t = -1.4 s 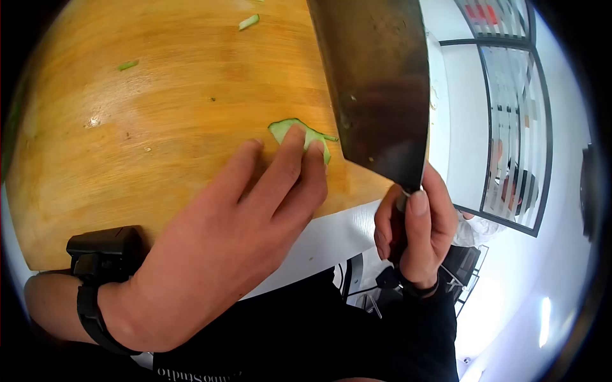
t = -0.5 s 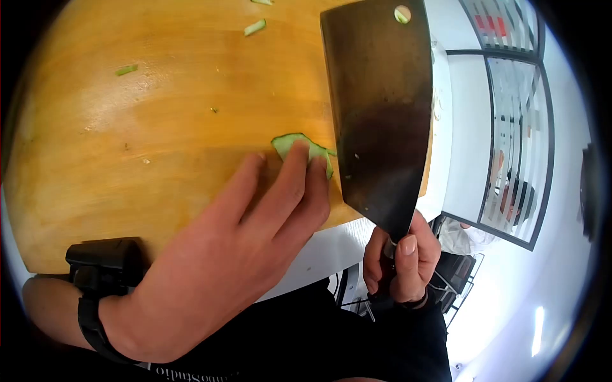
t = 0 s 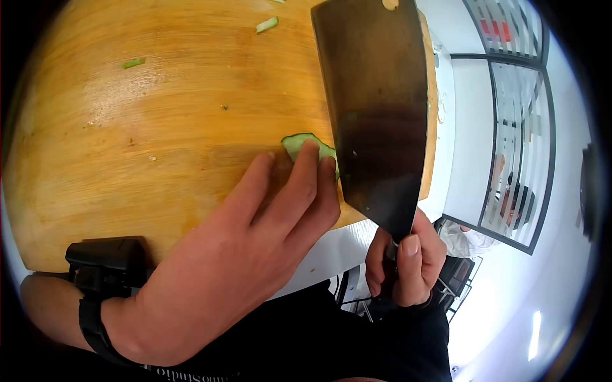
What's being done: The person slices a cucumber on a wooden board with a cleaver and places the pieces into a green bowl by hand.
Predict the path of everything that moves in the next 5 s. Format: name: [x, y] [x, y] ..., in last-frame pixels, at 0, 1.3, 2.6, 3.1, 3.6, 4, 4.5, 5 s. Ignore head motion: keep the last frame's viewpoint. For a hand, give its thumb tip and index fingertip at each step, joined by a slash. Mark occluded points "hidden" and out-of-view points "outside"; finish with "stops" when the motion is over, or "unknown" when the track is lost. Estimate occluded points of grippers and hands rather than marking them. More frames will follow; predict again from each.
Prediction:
steel cleaver with red handle: [378, 119] [374, 121] [365, 121] [349, 83] [362, 118] [348, 122] [344, 105] [356, 116]
right hand: [418, 239]/[376, 199] [408, 236]/[378, 189] [404, 235]/[377, 186] [410, 181]/[366, 132] [424, 235]/[379, 182] [416, 237]/[375, 186] [415, 214]/[370, 164] [422, 234]/[376, 181]

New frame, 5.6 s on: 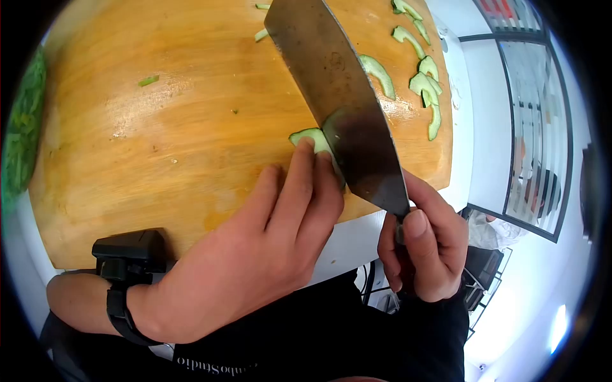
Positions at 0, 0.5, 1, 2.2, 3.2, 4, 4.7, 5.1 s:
steel cleaver with red handle: [344, 110] [366, 106] [337, 111] [342, 115] [342, 116] [331, 118] [332, 118] [349, 119]
curved cucumber slice: [320, 143] [322, 145] [313, 142] [313, 143] [316, 148] [304, 143] [305, 144] [312, 145]
left hand: [290, 227]/[314, 180] [287, 226]/[310, 180] [292, 228]/[311, 180] [290, 226]/[307, 181] [287, 229]/[299, 184] stops
right hand: [420, 217]/[382, 169] [439, 226]/[393, 175] [413, 224]/[376, 174] [422, 227]/[379, 180] [422, 237]/[381, 183] [408, 235]/[372, 185] [419, 244]/[376, 191] [424, 245]/[380, 192]

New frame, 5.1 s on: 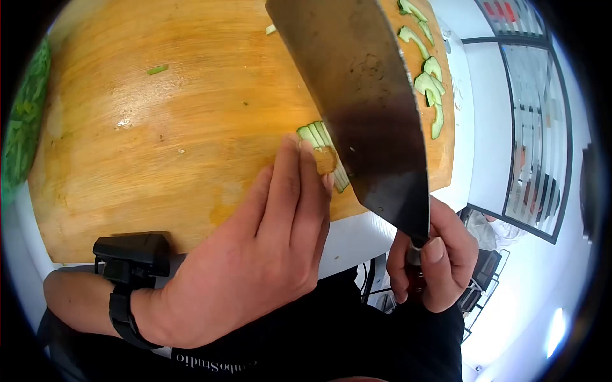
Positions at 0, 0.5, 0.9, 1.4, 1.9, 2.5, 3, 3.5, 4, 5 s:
steel cleaver with red handle: [361, 115] [332, 119] [355, 116] [329, 116] [416, 112] [394, 131] [373, 133] [357, 137] [364, 127] [314, 170]
curved cucumber slice: [323, 139] [308, 137] [319, 138] [307, 137] [337, 146] [337, 146] [339, 148] [338, 150] [358, 140] [296, 222]
right hand: [435, 238]/[389, 187] [417, 238]/[377, 186] [437, 238]/[391, 189] [410, 232]/[374, 181] [469, 217]/[434, 166] [449, 199]/[415, 179] [425, 203]/[386, 186] [412, 202]/[376, 196] [434, 181]/[403, 204] [391, 164]/[424, 210]

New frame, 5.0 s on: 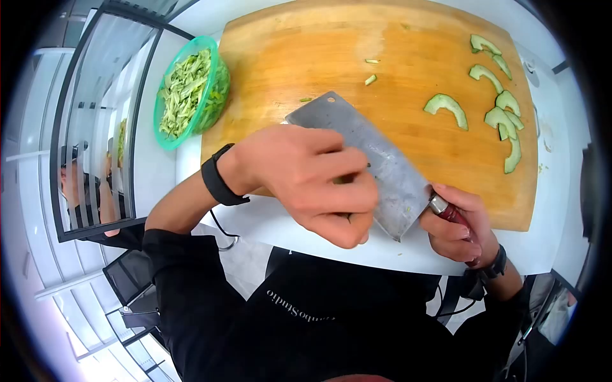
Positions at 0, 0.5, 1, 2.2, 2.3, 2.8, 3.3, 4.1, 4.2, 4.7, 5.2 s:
steel cleaver with red handle: [378, 167] [404, 132] [406, 130] [407, 132] [408, 132] [421, 118] [441, 110] [459, 110] [458, 110] [460, 114] [468, 115]
curved cucumber slice: [346, 178] [242, 105] [192, 76] [197, 81] [198, 81] [243, 73] [377, 136] [405, 161] [404, 162] [415, 172] [420, 172]
left hand: [362, 220]/[350, 201] [170, 51]/[162, 48] [186, 79]/[187, 68] [193, 87]/[195, 78] [192, 85]/[195, 76] [238, 67]/[242, 62] [374, 133]/[380, 124] [367, 187]/[393, 159] [368, 192]/[392, 166] [375, 232]/[404, 206] [390, 242]/[423, 212]
right hand: [439, 177]/[457, 217] [468, 162]/[451, 178] [467, 164]/[450, 169] [468, 163]/[450, 173] [469, 164]/[451, 172] [481, 159]/[464, 166] [492, 149]/[484, 172] [502, 147]/[492, 175] [501, 147]/[491, 176] [503, 152]/[486, 168] [509, 158]/[476, 141]

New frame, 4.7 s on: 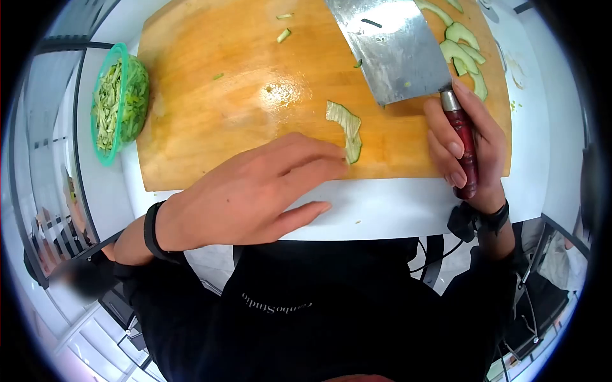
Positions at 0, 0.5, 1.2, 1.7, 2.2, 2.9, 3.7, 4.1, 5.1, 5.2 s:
steel cleaver with red handle: [394, 48] [405, 46] [369, 100] [294, 46] [367, 101] [366, 80] [355, 96] [279, 48] [310, 81] [285, 62]
curved cucumber slice: [349, 126] [356, 125] [362, 130] [360, 126] [353, 124] [356, 124] [347, 122] [344, 118] [331, 120] [340, 121]
left hand: [315, 206]/[342, 169] [336, 214]/[368, 173] [322, 190]/[355, 145] [323, 189]/[356, 146] [318, 175]/[351, 143] [314, 176]/[348, 143] [311, 175]/[345, 145] [313, 179]/[346, 148] [305, 183]/[319, 153] [307, 184]/[320, 154]
right hand: [462, 85]/[441, 107] [470, 90]/[422, 76] [438, 190]/[413, 154] [362, 96]/[337, 74] [435, 190]/[411, 158] [431, 167]/[401, 135] [424, 185]/[398, 151] [345, 88]/[316, 67] [372, 156]/[355, 123] [346, 124]/[328, 93]

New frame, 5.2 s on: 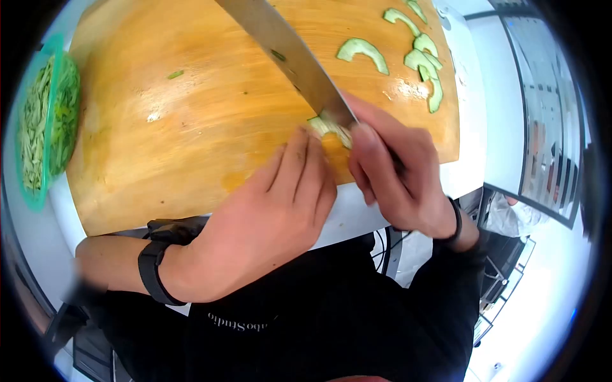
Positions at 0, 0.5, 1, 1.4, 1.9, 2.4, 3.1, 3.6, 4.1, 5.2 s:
steel cleaver with red handle: [292, 59] [302, 72] [301, 80] [293, 44] [401, 116] [430, 59] [411, 58] [411, 57] [409, 60] [408, 64]
curved cucumber slice: [330, 127] [318, 127] [318, 130] [322, 124] [349, 130] [355, 135] [335, 138] [37, 115] hidden hidden
left hand: [298, 198]/[311, 164] [295, 200]/[311, 166] [296, 198]/[312, 164] [300, 197]/[317, 162] [306, 202]/[329, 156] [322, 133]/[365, 125] [302, 135]/[321, 125] [24, 131]/[25, 118] [100, 126]/[105, 96] [308, 143]/[320, 132]
right hand: [370, 135]/[337, 99] [378, 152]/[346, 116] [390, 165]/[356, 127] [362, 106]/[325, 90] [456, 174]/[427, 158] [476, 95]/[461, 135] [457, 87]/[427, 86] [460, 86]/[429, 77] [458, 83]/[438, 100] [458, 87]/[420, 72]

